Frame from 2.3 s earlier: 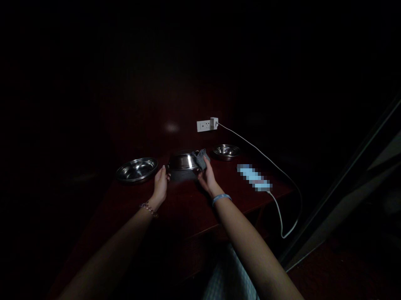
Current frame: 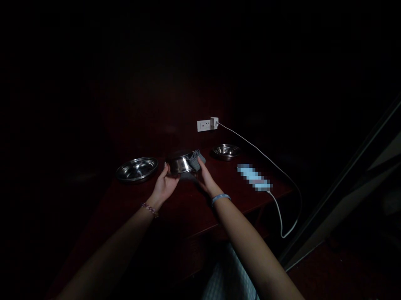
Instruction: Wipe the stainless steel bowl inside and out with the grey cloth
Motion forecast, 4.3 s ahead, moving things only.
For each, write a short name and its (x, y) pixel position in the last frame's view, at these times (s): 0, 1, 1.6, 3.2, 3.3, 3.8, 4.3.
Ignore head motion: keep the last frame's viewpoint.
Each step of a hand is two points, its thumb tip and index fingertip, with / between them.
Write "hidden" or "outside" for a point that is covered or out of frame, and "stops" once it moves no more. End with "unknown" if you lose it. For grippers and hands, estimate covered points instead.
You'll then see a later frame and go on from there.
grey cloth: (196, 161) (203, 158) (198, 162) hidden (207, 158) stops
right hand: (194, 155)/(189, 157) (204, 152)/(199, 154) (195, 155)/(188, 156) unknown

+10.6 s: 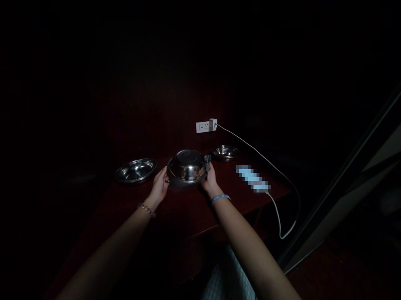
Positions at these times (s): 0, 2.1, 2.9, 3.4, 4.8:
stainless steel bowl: (187, 167) (185, 169) (180, 172) (177, 169) (189, 157)
grey cloth: (207, 163) hidden (200, 162) (204, 162) (182, 186)
left hand: (169, 166)/(167, 169) (166, 165)/(167, 164) (162, 168)/(164, 164) (157, 168)/(159, 162) (166, 164)/(167, 159)

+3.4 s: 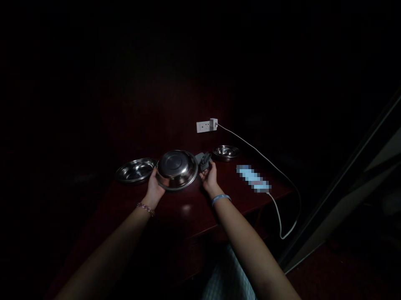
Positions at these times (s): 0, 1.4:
stainless steel bowl: (177, 169) (189, 157)
grey cloth: (204, 162) (182, 186)
left hand: (157, 168)/(159, 161) (166, 164)/(167, 158)

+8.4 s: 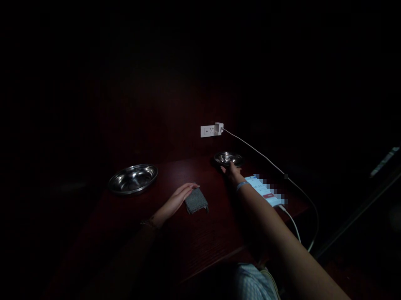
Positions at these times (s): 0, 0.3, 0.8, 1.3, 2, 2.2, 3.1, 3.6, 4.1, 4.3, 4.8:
grey cloth: (196, 200) (196, 200) (196, 200) (196, 200) (196, 200) (196, 200) (196, 200) (196, 200) (194, 193) (197, 186) (182, 190)
stainless steel bowl: (133, 178) (133, 178) (133, 178) (134, 178) (135, 179) (136, 179) (191, 170) (178, 176) (164, 171) (168, 173) (181, 178)
left hand: (194, 186)/(198, 187) (192, 184)/(195, 185) (159, 174)/(160, 169) (142, 187)/(143, 186) (140, 184)/(142, 182) (137, 181)/(138, 179) (179, 200)/(164, 171) (169, 186)/(174, 180) (160, 184)/(163, 176) (163, 185)/(165, 178) (173, 187)/(175, 181)
right hand: (231, 160)/(238, 163) (216, 168)/(221, 168) (190, 195)/(188, 191) (190, 193)/(188, 191) (190, 193)/(187, 190) (191, 193)/(187, 190) (206, 169)/(201, 173) (207, 169)/(188, 173) (188, 204)/(180, 188) (198, 188)/(190, 180) (187, 195)/(178, 183)

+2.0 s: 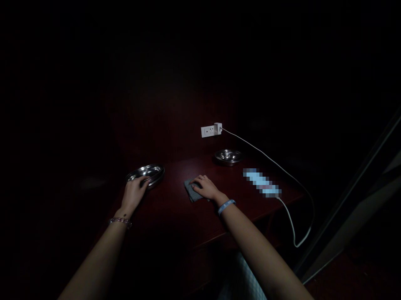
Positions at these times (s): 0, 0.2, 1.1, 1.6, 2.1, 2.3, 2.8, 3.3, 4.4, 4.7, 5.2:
grey cloth: (194, 190) (194, 190) (194, 190) (194, 190) (194, 186) (197, 180) (182, 181) (183, 183) (189, 188) stops
stainless steel bowl: (145, 175) (146, 175) (191, 166) (179, 171) (168, 168) (171, 169) (182, 173) (180, 173) (184, 177) stops
left hand: (149, 179)/(151, 178) (146, 176)/(148, 175) (181, 190)/(168, 166) (173, 179)/(177, 175) (165, 178)/(168, 172) (167, 179)/(169, 173) (176, 180)/(178, 176) (172, 179)/(175, 176) (175, 179)/(175, 174) (176, 181)/(175, 176) (180, 186)/(173, 174)
right hand: (192, 186)/(189, 184) (192, 186)/(189, 184) (203, 164)/(200, 168) (201, 163)/(188, 169) (190, 195)/(183, 182) (198, 182)/(192, 175) (187, 186)/(179, 177) (182, 193)/(177, 188) (188, 180)/(189, 190) (185, 186)/(184, 186) (186, 195)/(182, 188)

